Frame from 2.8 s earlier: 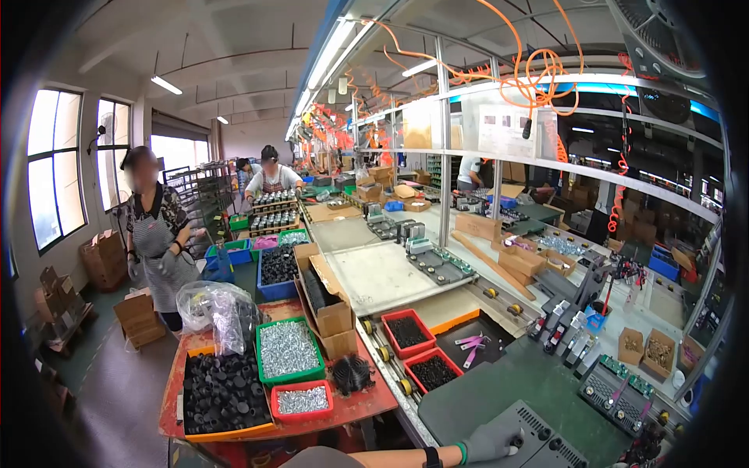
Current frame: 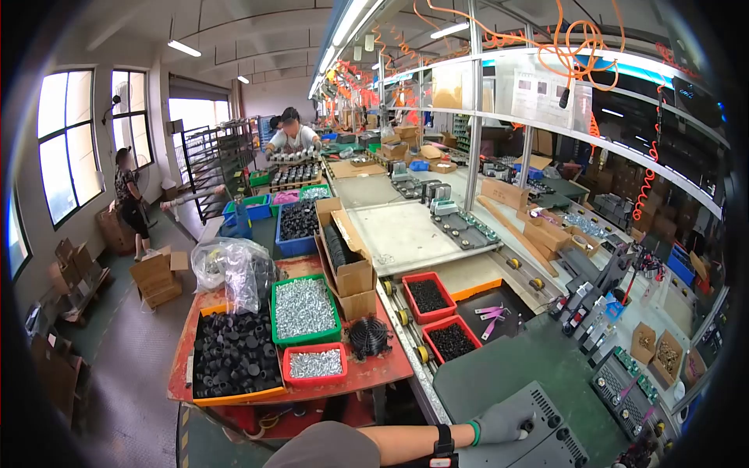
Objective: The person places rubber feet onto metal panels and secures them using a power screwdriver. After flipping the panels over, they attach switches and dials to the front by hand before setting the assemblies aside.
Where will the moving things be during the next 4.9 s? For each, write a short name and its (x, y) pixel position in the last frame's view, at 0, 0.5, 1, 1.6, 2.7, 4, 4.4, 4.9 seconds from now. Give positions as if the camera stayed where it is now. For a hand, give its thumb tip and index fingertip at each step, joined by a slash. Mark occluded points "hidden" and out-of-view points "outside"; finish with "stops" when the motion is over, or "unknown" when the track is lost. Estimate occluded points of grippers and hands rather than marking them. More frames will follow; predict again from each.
red power screwdriver: hidden hidden hidden hidden outside (589, 353) (574, 351) (573, 350)

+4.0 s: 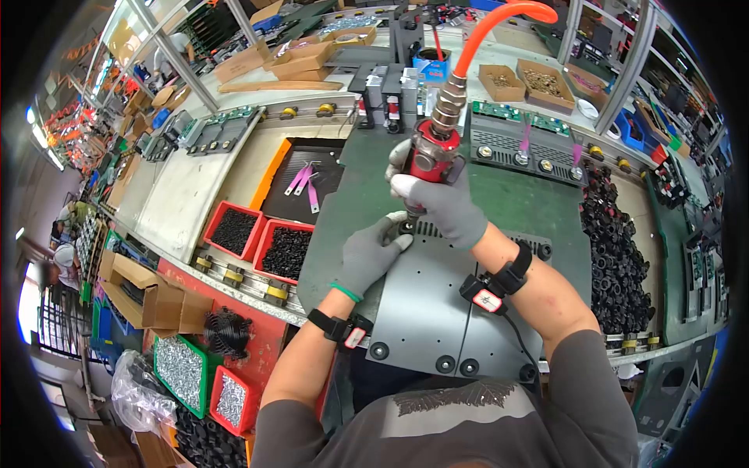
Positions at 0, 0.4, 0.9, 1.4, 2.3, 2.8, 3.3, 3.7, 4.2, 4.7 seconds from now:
red power screwdriver: (433, 158) (409, 168) (405, 169) (415, 162) (629, 273) (628, 293) (621, 284) (619, 283) (617, 283) (624, 283)
left hand: (408, 239)/(400, 216) (408, 242)/(400, 216) (406, 242)/(399, 218) (409, 240)/(402, 220) (327, 257)/(344, 242) (351, 257)/(357, 238) (335, 263)/(342, 248) (102, 272)/(97, 262) (113, 355)/(107, 346) (167, 363)/(155, 348)
right hand: (395, 182)/(396, 156) (384, 191)/(384, 164) (382, 193)/(381, 167) (385, 189)/(385, 170) (606, 277)/(611, 258) (601, 300)/(610, 279) (591, 298)/(600, 272) (592, 291)/(599, 272) (584, 293)/(593, 276) (593, 286)/(600, 268)

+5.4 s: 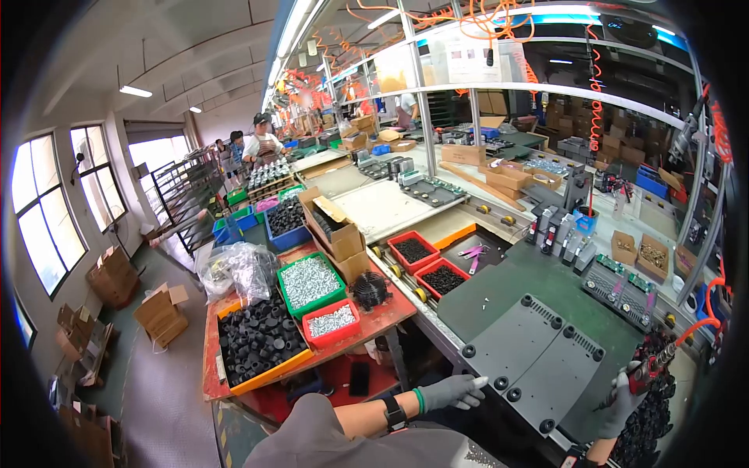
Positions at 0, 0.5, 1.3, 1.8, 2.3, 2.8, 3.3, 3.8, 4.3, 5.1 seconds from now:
gray L-shaped metal panel: (511, 343) (511, 343) (517, 301) (525, 307) stops
gray L-shaped metal panel: (555, 379) (555, 379) (555, 379) (555, 379) (555, 379) (584, 371) (607, 358) (600, 346) stops
red power screwdriver: (644, 374) (640, 370) (626, 360) (634, 365) (627, 362) (662, 369) (626, 400) (622, 411) stops
left hand: (485, 376)/(483, 387) (485, 368)/(483, 382) (504, 337)/(509, 328) (496, 363)/(498, 354) (491, 417)/(484, 415) (533, 372)/(525, 354) (571, 413)/(589, 414) (571, 377)/(586, 359) (596, 426)/(602, 424) (628, 401)/(626, 418)
right hand: (623, 376)/(632, 364) (616, 377)/(626, 363) (610, 362)/(619, 353) (615, 365)/(625, 355) (609, 364)/(619, 352) (647, 374)/(653, 378) (622, 408)/(633, 406) (650, 382)/(657, 364) (659, 387)/(659, 398) (649, 403)/(653, 396)

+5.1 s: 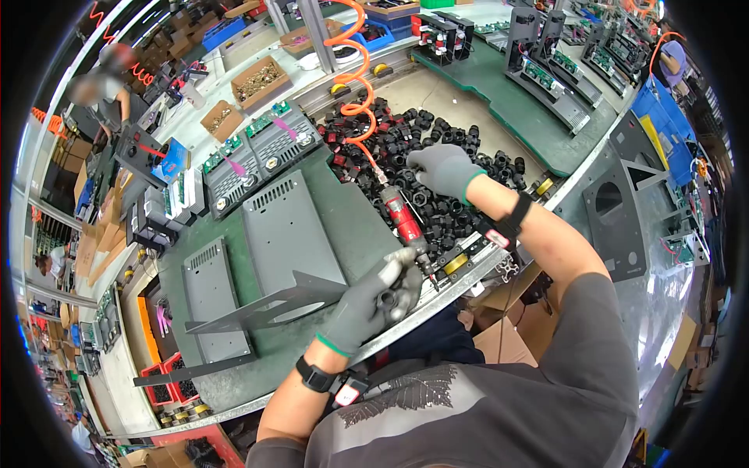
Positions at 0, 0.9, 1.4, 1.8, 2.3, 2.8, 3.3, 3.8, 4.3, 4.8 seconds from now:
round black switch: (407, 260) (316, 353) (295, 363) (290, 364) (291, 367) (289, 364) (288, 361) (288, 361) (287, 363) (261, 383)
round black switch: (389, 301) (319, 376) (299, 386) (295, 386) (296, 389) (292, 390) (288, 392) (288, 391) (287, 396) (269, 413)
left hand: (391, 257)/(417, 257) (303, 350)/(322, 338) (273, 361)/(299, 354) (272, 361)/(294, 358) (272, 363)/(293, 360) (272, 369)/(287, 353) (268, 363)/(296, 362) (267, 363)/(294, 355) (268, 367)/(290, 361) (250, 389)/(257, 373)
right hand: (419, 175)/(414, 165) (430, 193)/(427, 190) (425, 195)/(429, 185) (437, 182)/(441, 174) (440, 182)/(443, 176) (351, 275)/(343, 261) (410, 191)/(407, 184) (431, 201)/(433, 189) (438, 208)/(437, 200) (408, 186)/(407, 184)

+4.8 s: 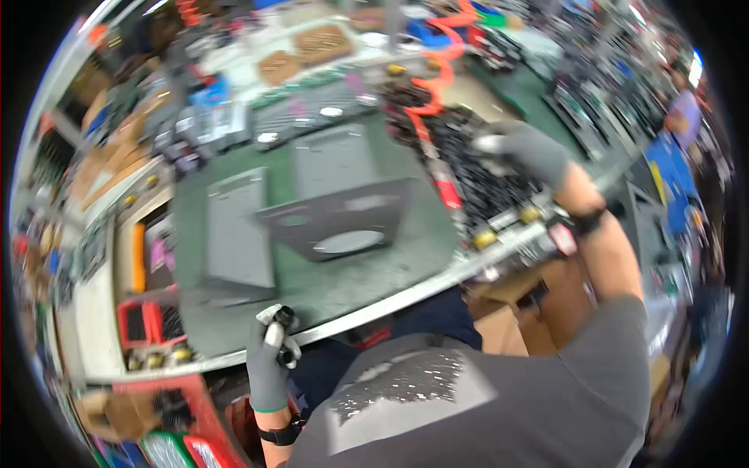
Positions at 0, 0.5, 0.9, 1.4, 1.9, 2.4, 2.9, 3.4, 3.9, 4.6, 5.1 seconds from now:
gray L-shaped metal panel: (238, 246) (238, 246) (223, 234) (221, 231) (224, 232) (224, 238) (222, 239) (227, 230) (231, 234) (235, 235) (225, 238)
round black switch: (284, 317) (149, 302) (135, 297) (135, 300) (133, 302) (130, 304) (123, 311) (129, 305) (135, 299) stops
round black switch: (286, 355) hidden hidden hidden hidden hidden hidden hidden hidden hidden (204, 343)
left hand: (274, 321)/(280, 307) (150, 309)/(142, 306) (141, 301)/(123, 292) (121, 308)/(133, 296) (127, 308)/(126, 294) (137, 303)/(116, 296) (127, 311)/(109, 306) (144, 305)/(121, 298) (140, 305)/(131, 291) (144, 309)/(126, 294) (182, 336)/(188, 325)
right hand: (485, 145)/(477, 147) (115, 267)/(125, 255) (125, 273)/(132, 276) (124, 284)/(131, 285) (127, 267)/(142, 271) (117, 289)/(137, 288) (115, 285)/(133, 290) (133, 280)/(152, 275) (120, 278)/(135, 286) (128, 289)/(138, 287) (83, 258)/(100, 257)

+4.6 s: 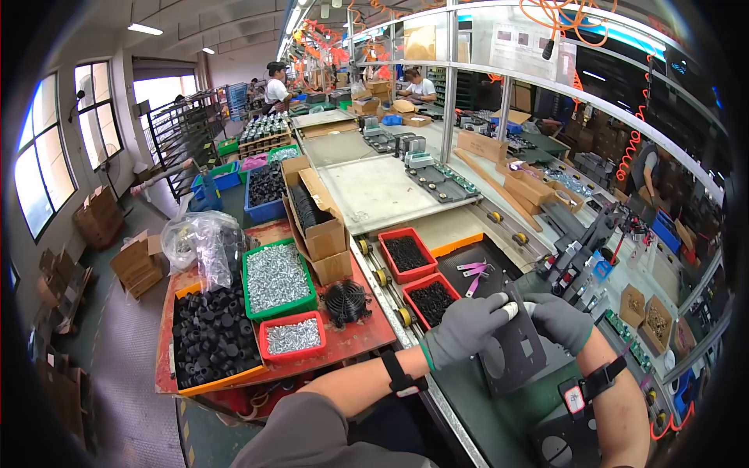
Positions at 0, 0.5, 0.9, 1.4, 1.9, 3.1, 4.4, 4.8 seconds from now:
gray L-shaped metal panel: (564, 440) (564, 440) (564, 440) (577, 426) (566, 429) (567, 429) (575, 428) (573, 433)
round black switch: hidden (452, 361) (540, 417) (589, 412) (577, 408) (568, 402) (582, 403) hidden
black plastic ring nut: hidden hidden hidden outside (566, 467) hidden hidden hidden
left hand: (499, 320)/(514, 304) (457, 342)/(462, 343) (535, 428)/(544, 403) (580, 419)/(590, 399) (581, 406)/(580, 391) (574, 410)/(576, 388) (571, 417)/(589, 397) (569, 418)/(594, 396)
right hand: (518, 306)/(508, 306) (552, 269)/(542, 276) (654, 417)/(646, 404) (606, 449)/(603, 444) outside/(567, 467) (591, 409)/(591, 394) (593, 396)/(580, 395) (595, 396)/(579, 397)

